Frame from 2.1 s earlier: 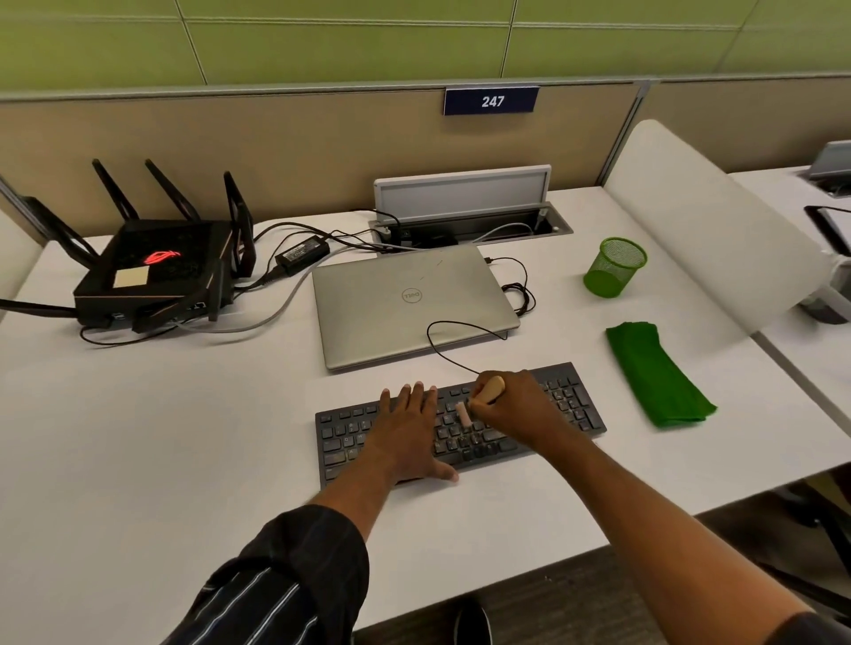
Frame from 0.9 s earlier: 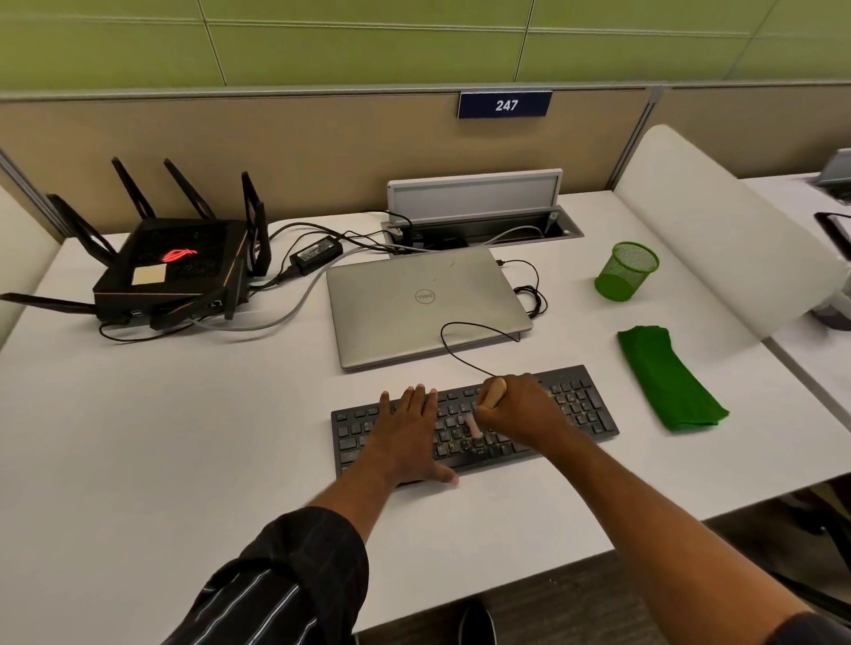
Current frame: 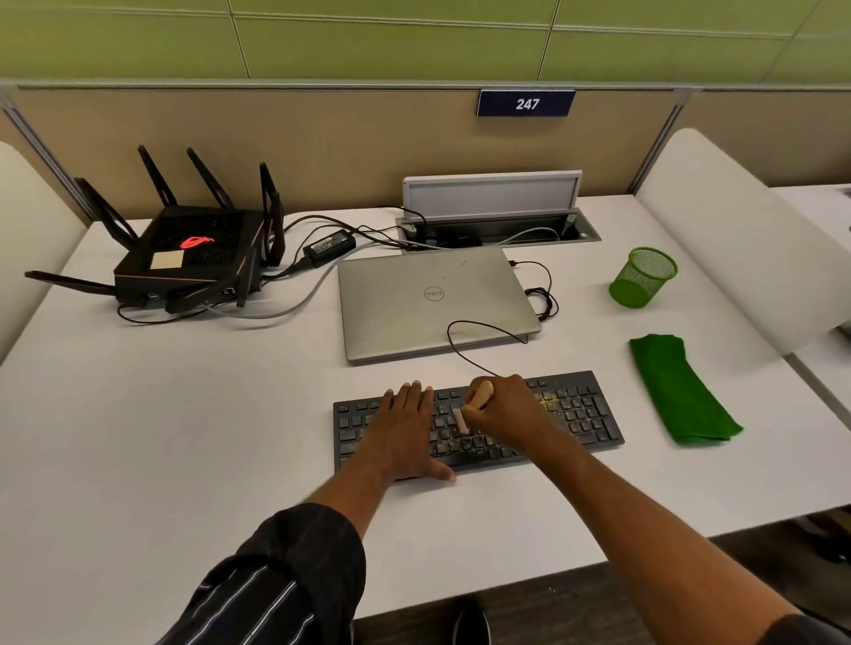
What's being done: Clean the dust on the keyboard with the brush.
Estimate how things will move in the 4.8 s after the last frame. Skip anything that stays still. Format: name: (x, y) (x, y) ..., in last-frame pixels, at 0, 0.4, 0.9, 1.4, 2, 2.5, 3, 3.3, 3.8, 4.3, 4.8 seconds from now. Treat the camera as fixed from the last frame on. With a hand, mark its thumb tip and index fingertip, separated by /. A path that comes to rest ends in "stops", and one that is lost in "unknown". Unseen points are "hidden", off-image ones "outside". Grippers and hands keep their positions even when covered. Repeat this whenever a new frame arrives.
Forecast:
small wooden-handled brush: (473, 404) (471, 397) (461, 402) (458, 412) (443, 404) (446, 415) (437, 415) (435, 408) (431, 410) (418, 416) (419, 410)
left hand: (457, 472)/(429, 381) (453, 474)/(426, 382) (446, 473)/(422, 381) (443, 473)/(420, 380) (442, 474)/(414, 382) (442, 473)/(414, 381) (438, 475)/(408, 382) (439, 474)/(408, 382) (431, 476)/(405, 382) (421, 476)/(396, 382) (415, 475)/(390, 383)
right hand: (466, 411)/(468, 412) (464, 400)/(465, 402) (453, 408)/(455, 411) (449, 420)/(452, 421) (438, 410)/(443, 413) (437, 425)/(442, 421) (431, 423)/(435, 427) (430, 416)/(432, 417) (428, 418)/(430, 420) (410, 423)/(414, 425) (412, 415)/(413, 420)

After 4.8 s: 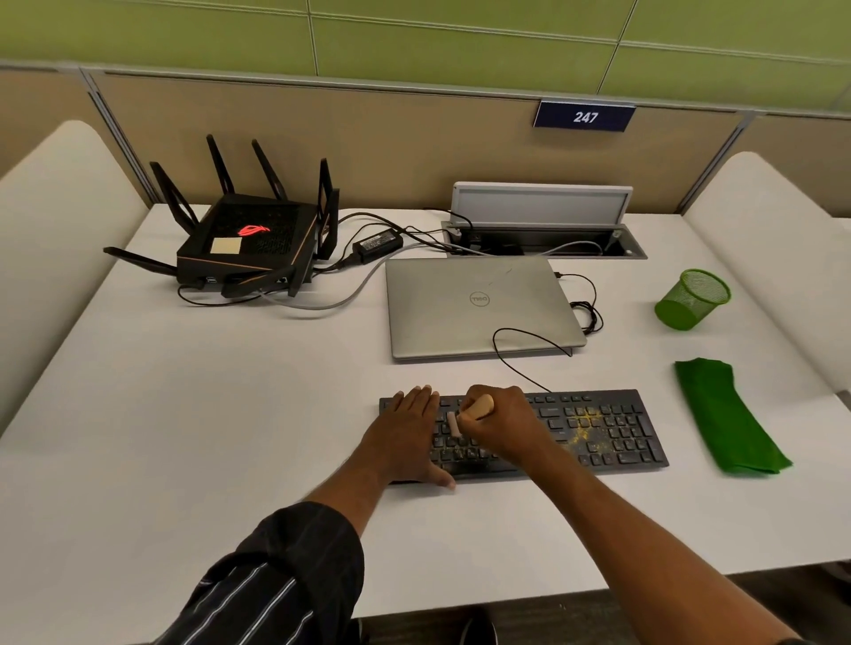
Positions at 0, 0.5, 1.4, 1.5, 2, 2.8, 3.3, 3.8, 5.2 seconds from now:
small wooden-handled brush: (469, 414) (464, 414) (457, 421) (457, 421) (442, 424) (435, 412) (425, 416) (415, 420) (405, 421)
left hand: (458, 477)/(436, 384) (454, 479)/(431, 386) (451, 480)/(427, 384) (449, 480)/(425, 384) (440, 479)/(418, 385) (426, 480)/(408, 384) (420, 481)/(403, 384) (408, 483)/(398, 385) (396, 486)/(386, 383)
right hand: (462, 417)/(464, 422) (454, 415)/(457, 420) (447, 427)/(450, 427) (447, 427)/(450, 428) (435, 430)/(441, 437) (428, 415)/(429, 418) (417, 418)/(418, 422) (408, 421)/(407, 428) (397, 423)/(391, 421)

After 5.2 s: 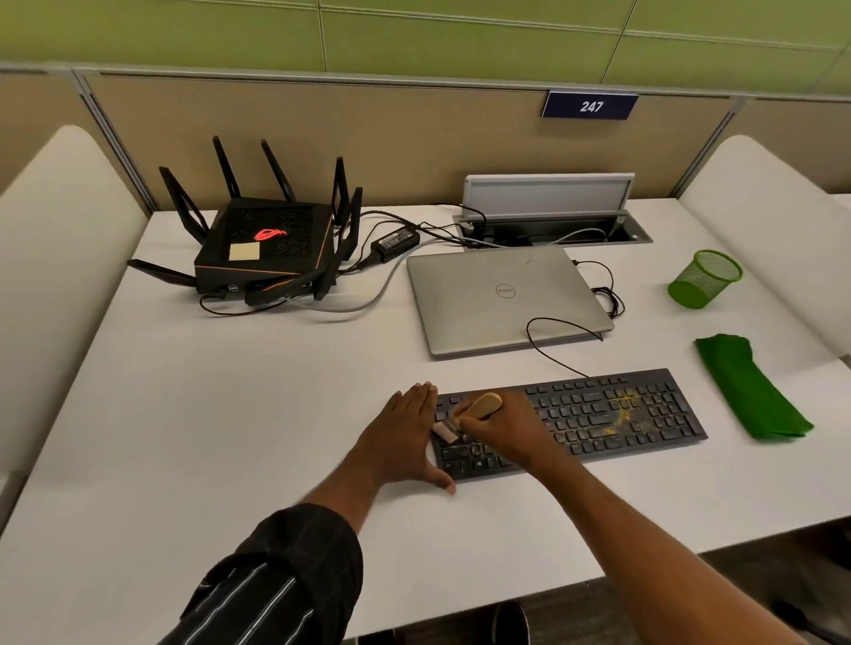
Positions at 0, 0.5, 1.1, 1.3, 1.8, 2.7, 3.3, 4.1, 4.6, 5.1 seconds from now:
small wooden-handled brush: (467, 416) (459, 414) (478, 424) (469, 419) (480, 415) (522, 410) (536, 405) (577, 404) (592, 400) (605, 398)
left hand: (460, 482)/(433, 380) (456, 483)/(438, 380) (460, 486)/(443, 383) (464, 484)/(443, 383) (481, 482)/(458, 382) (509, 473)/(486, 377) (533, 471)/(507, 375) (558, 462)/(517, 371) (572, 461)/(527, 371) (589, 461)/(544, 370)
right hand: (459, 419)/(453, 418) (449, 417)/(446, 419) (473, 429)/(468, 426) (464, 427)/(458, 423) (477, 422)/(475, 421) (520, 410)/(525, 415) (536, 414)/(538, 416) (575, 411)/(577, 409) (591, 408)/(585, 408) (605, 405)/(604, 407)

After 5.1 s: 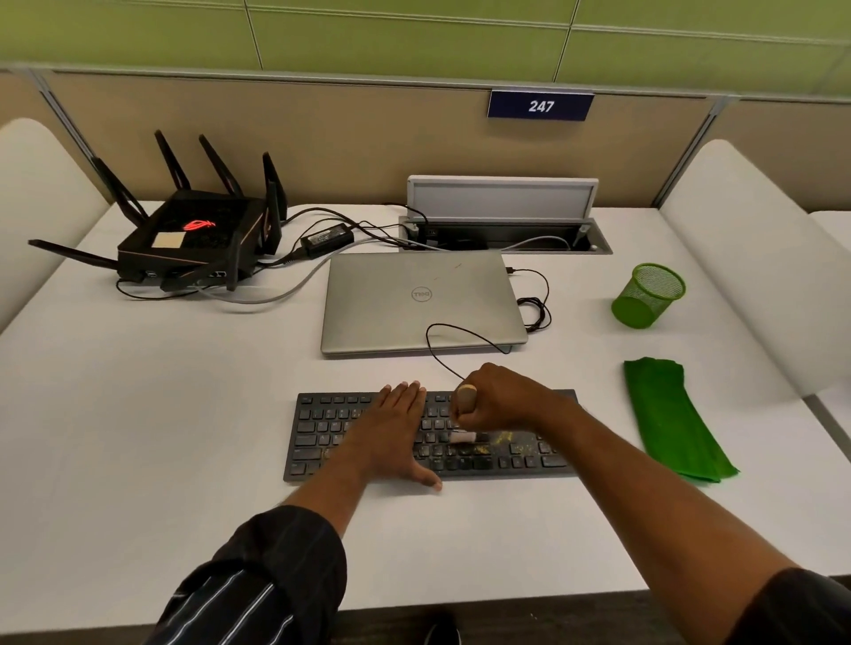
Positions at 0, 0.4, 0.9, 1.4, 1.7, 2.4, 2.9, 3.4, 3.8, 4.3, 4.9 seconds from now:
small wooden-handled brush: (464, 412) (485, 417) (497, 424) (498, 431) (494, 434) (505, 424) (507, 430) (488, 430) (479, 433) (472, 426) (471, 423)
left hand: (446, 478)/(424, 378) (457, 478)/(435, 379) (457, 479)/(438, 380) (462, 481)/(443, 382) (464, 481)/(445, 384) (463, 480)/(445, 384) (464, 480)/(446, 385) (463, 480)/(445, 385) (462, 479)/(444, 384) (460, 481)/(442, 384) (454, 478)/(435, 383)
right hand: (462, 420)/(461, 422) (481, 424)/(481, 423) (500, 430)/(488, 433) (501, 441)/(483, 438) (495, 443)/(479, 437) (497, 431)/(500, 440) (498, 437)/(502, 443) (480, 433)/(474, 428) (473, 437)/(465, 432) (464, 434)/(467, 438) (464, 428)/(464, 436)

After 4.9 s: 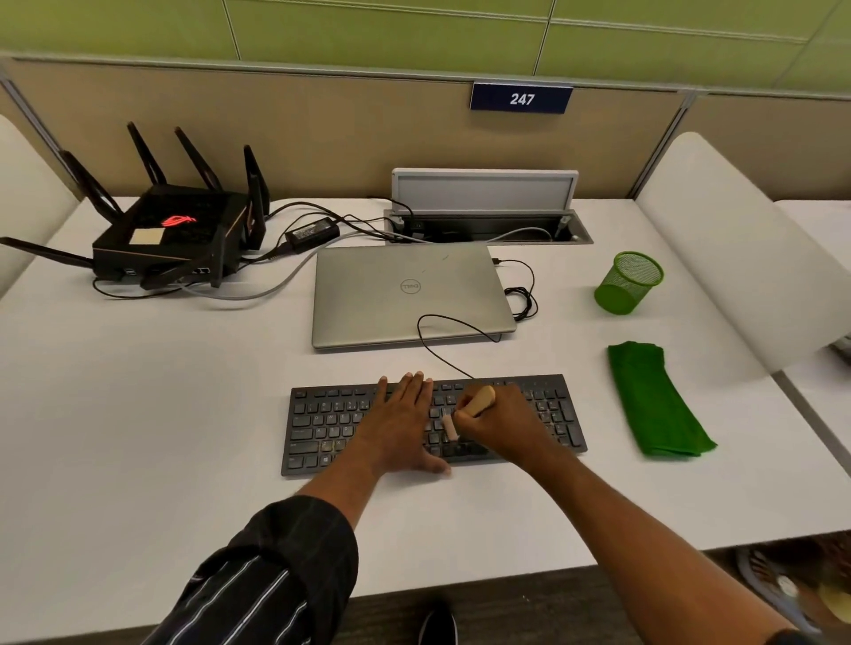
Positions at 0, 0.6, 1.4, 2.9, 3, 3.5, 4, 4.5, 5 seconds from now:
small wooden-handled brush: (467, 410) (464, 413) (452, 414) (442, 413) (439, 403) (427, 403) (421, 412) (418, 413) (410, 416)
left hand: (451, 464)/(428, 373) (435, 465)/(422, 374) (425, 467)/(421, 375) (421, 468)/(413, 373) (421, 468)/(413, 373) (412, 467)/(404, 372) (407, 466)/(400, 372) (403, 467)/(397, 372) (394, 466)/(387, 374)
right hand: (461, 414)/(461, 422) (454, 416)/(456, 427) (440, 415)/(440, 422) (436, 419)/(437, 427) (431, 406)/(428, 415) (416, 408)/(416, 413) (413, 420)/(415, 425) (411, 418)/(414, 421) (401, 419)/(404, 427)

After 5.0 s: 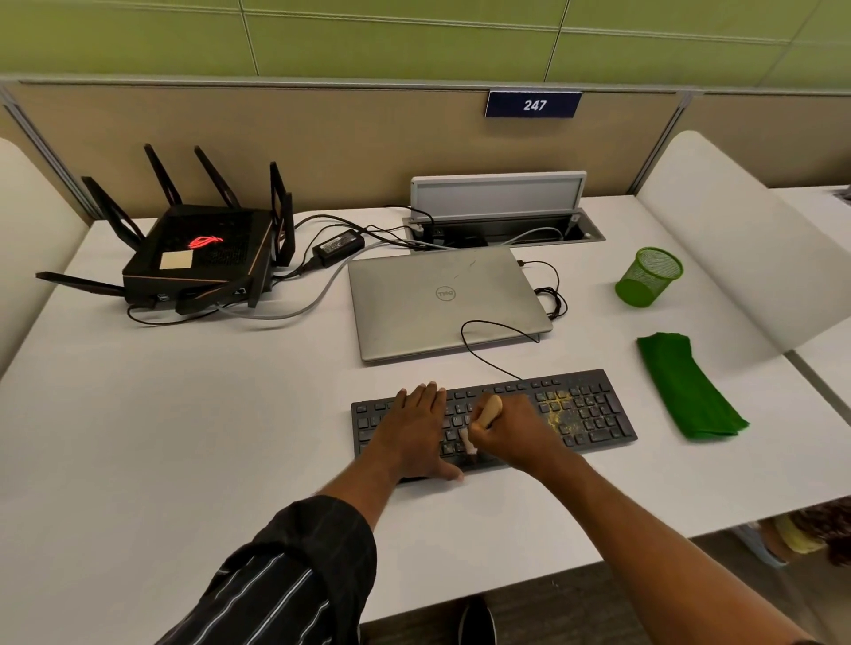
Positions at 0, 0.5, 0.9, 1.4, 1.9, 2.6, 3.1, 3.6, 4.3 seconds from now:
small wooden-handled brush: (481, 422) (482, 429) (467, 435) (472, 435) (465, 433) (454, 423) (447, 430) (451, 421) (442, 427)
left hand: (464, 471)/(443, 382) (453, 472)/(433, 384) (452, 472)/(433, 384) (450, 472)/(432, 385) (445, 473)/(427, 385) (443, 473)/(425, 385) (440, 474)/(423, 385) (440, 473)/(422, 384) (433, 476)/(417, 386)
right hand: (473, 426)/(476, 432) (472, 434)/(476, 443) (457, 442)/(460, 450) (465, 441)/(468, 451) (460, 438)/(456, 446) (444, 427)/(442, 431) (440, 437)/(433, 437) (443, 427)/(441, 429) (434, 433)/(431, 436)

